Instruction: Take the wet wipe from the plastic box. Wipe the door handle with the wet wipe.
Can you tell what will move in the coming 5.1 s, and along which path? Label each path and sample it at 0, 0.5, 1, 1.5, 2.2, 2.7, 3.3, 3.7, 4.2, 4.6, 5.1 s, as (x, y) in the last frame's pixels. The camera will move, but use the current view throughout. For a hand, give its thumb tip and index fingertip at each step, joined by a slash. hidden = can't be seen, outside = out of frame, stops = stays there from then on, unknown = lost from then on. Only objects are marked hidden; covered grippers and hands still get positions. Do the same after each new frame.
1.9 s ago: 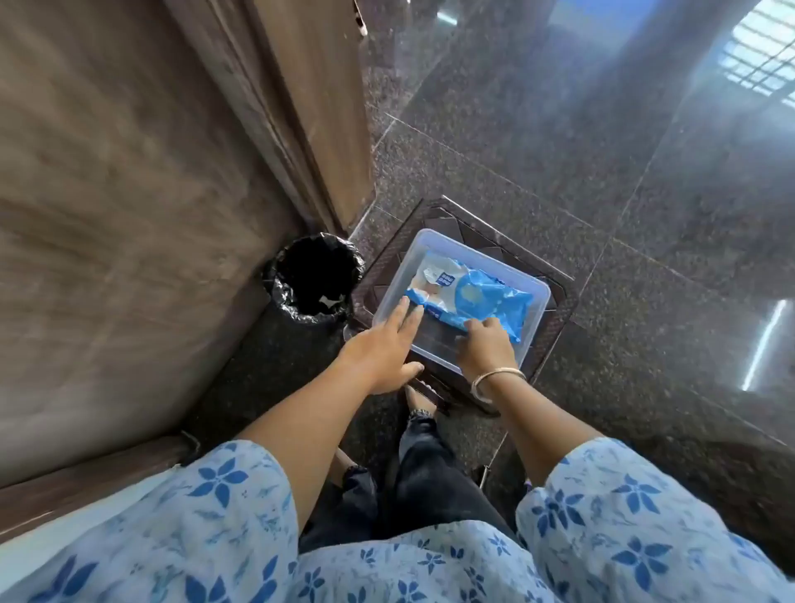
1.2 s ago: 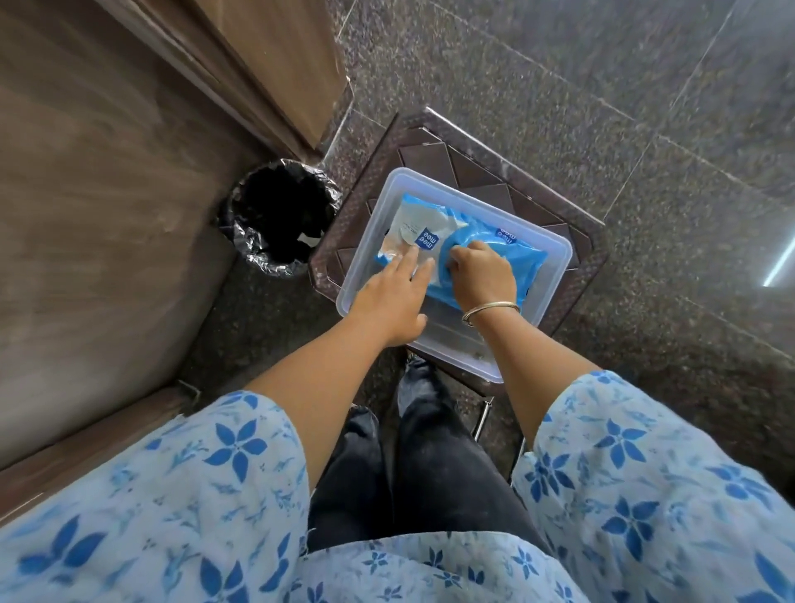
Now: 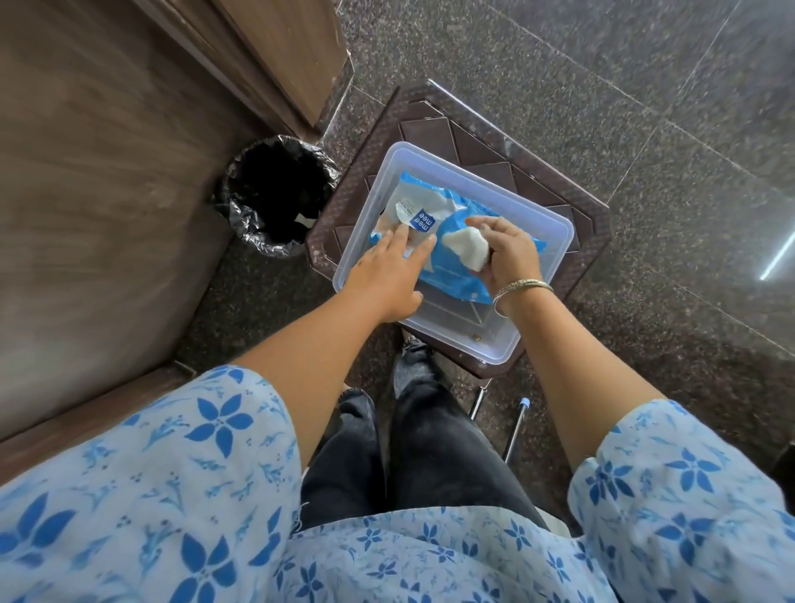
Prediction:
white wet wipe: (467, 246) (451, 259) (317, 295) outside outside hidden hidden hidden hidden hidden hidden
left hand: (419, 290)/(429, 228) (439, 259)/(437, 247) (288, 278)/(263, 255) outside unknown
right hand: (476, 229)/(467, 224) (451, 249)/(449, 239) (323, 290)/(322, 290) outside unknown

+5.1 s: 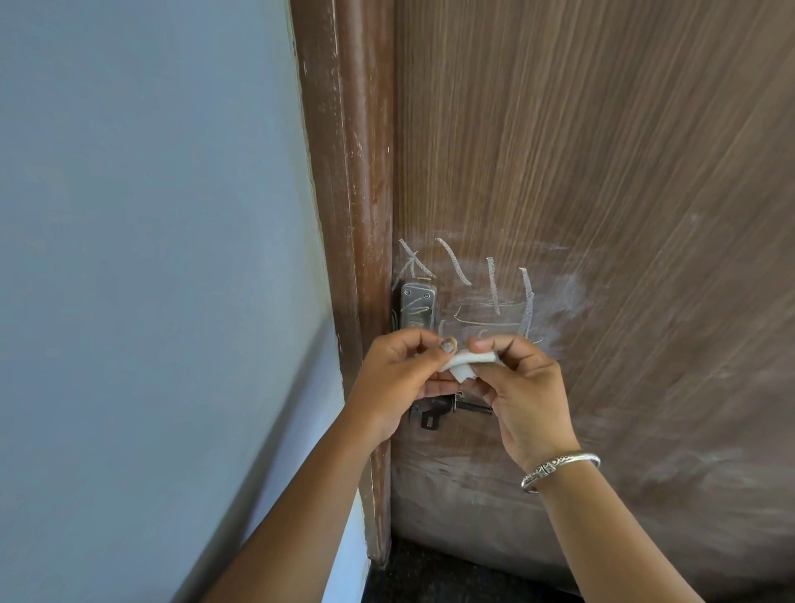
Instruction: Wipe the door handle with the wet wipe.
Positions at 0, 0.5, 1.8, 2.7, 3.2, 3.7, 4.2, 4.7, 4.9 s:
white wet wipe: (467, 362) (464, 298) (420, 286) (438, 299) (438, 304) (436, 314) (437, 326) stops
left hand: (451, 346)/(459, 351) (417, 336)/(411, 320) (400, 358)/(405, 342) (403, 358)/(407, 345) (404, 362)/(407, 349) (404, 368)/(407, 348) (406, 371)/(409, 352) (412, 369)/(402, 341) (413, 375)/(399, 342)
right hand: (468, 364)/(471, 348) (460, 309)/(451, 289) (456, 309)/(441, 292) (446, 321)/(438, 298) (445, 315)/(436, 295) (443, 314)/(432, 302) (445, 323)/(423, 321) (464, 340)/(429, 326) (439, 361)/(429, 329)

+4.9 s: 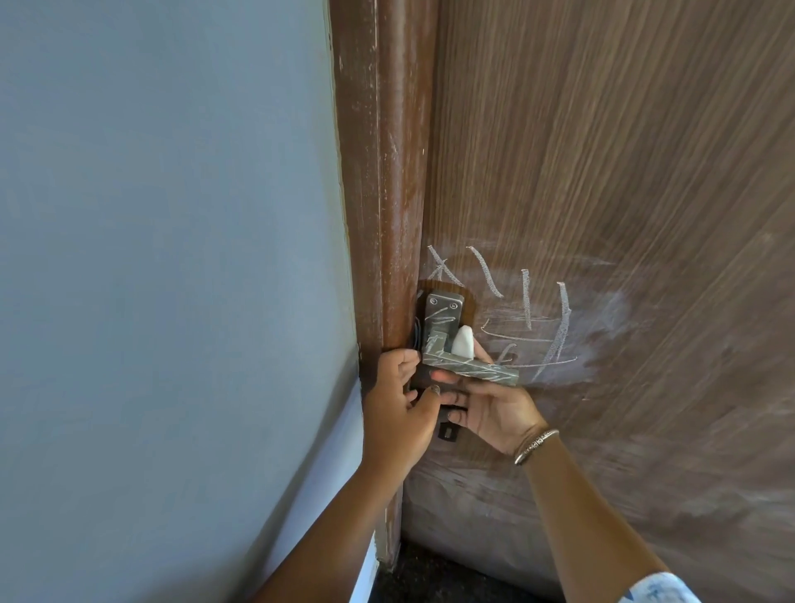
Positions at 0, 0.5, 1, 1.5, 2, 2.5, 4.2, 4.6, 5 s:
white wet wipe: (463, 343) (463, 386) (462, 366) (460, 385) (431, 379) (418, 370) hidden (416, 339) (418, 331)
left hand: (435, 389)/(422, 353) (432, 394)/(421, 355) (434, 397)/(422, 359) (423, 400)/(423, 370) (405, 407)/(417, 386) (403, 404)/(418, 389) (388, 391)/(401, 379) (386, 381)/(398, 369) (387, 353)/(400, 341)
right hand: (462, 375)/(453, 339) (449, 384)/(444, 396) (451, 380)/(440, 373) (445, 387)/(441, 375) (418, 375)/(405, 370) (413, 371)/(393, 371) unknown

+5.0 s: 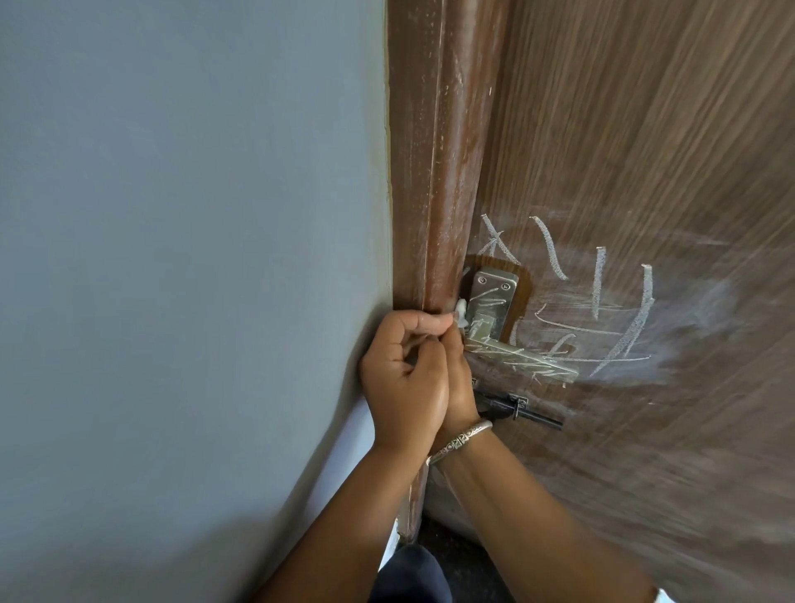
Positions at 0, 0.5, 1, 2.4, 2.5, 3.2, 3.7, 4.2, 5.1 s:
white wet wipe: (461, 313) (466, 285) (463, 283) (459, 311) (459, 312) (454, 353) (502, 365) (488, 280) (469, 285)
left hand: (427, 336)/(443, 324) (434, 322)/(444, 298) (425, 323)/(446, 312) unknown
right hand: (424, 330)/(432, 313) (434, 311)/(428, 305) (466, 299)/(468, 280) unknown

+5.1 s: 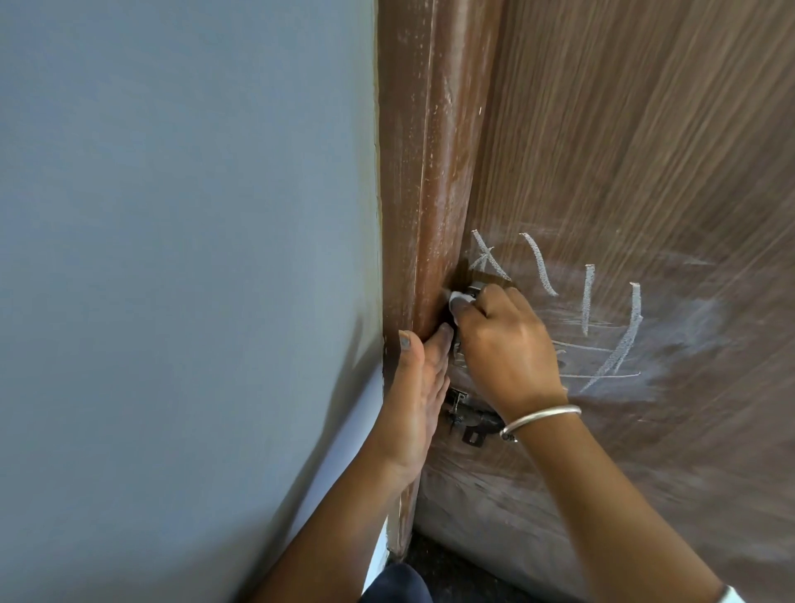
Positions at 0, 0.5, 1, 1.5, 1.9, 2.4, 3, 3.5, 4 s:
white wet wipe: (460, 300) (457, 317) (474, 327) (493, 329) (489, 326) (528, 335) (568, 404) (493, 347) (496, 349)
left hand: (411, 336)/(454, 322) (424, 332)/(455, 327) (413, 336)/(454, 328) (408, 340)/(454, 330) (413, 341)/(456, 331) (412, 342)/(456, 332) (412, 346)/(452, 342) stops
right hand: (474, 317)/(470, 309) (476, 331)/(470, 330) (502, 347)/(489, 344) (517, 341)/(503, 337) (514, 355)/(503, 347) (539, 337)/(530, 332) (567, 417)/(581, 405) (480, 360)/(490, 348) (485, 352)/(486, 356)

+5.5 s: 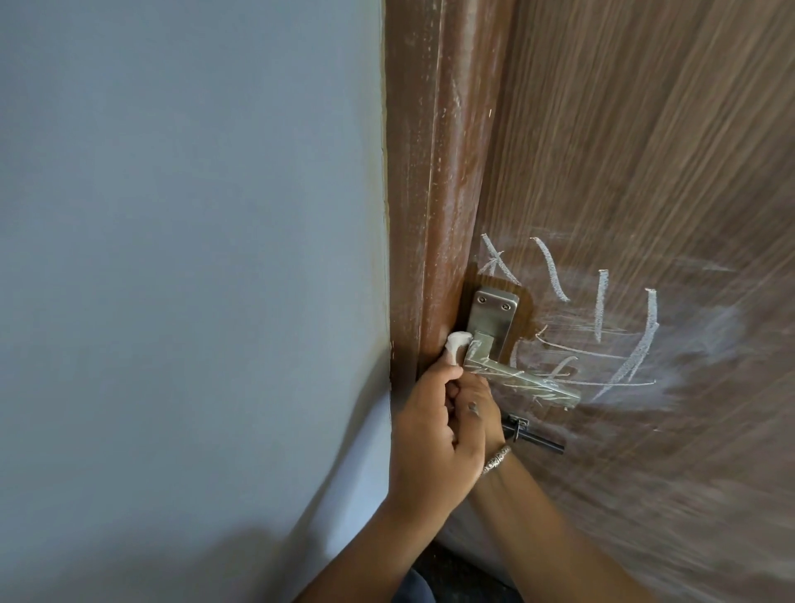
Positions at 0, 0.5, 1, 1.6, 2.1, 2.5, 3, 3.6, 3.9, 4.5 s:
white wet wipe: hidden hidden (460, 346) (480, 361) (463, 357) (472, 373) (471, 377) (458, 366) (469, 379) (463, 372)

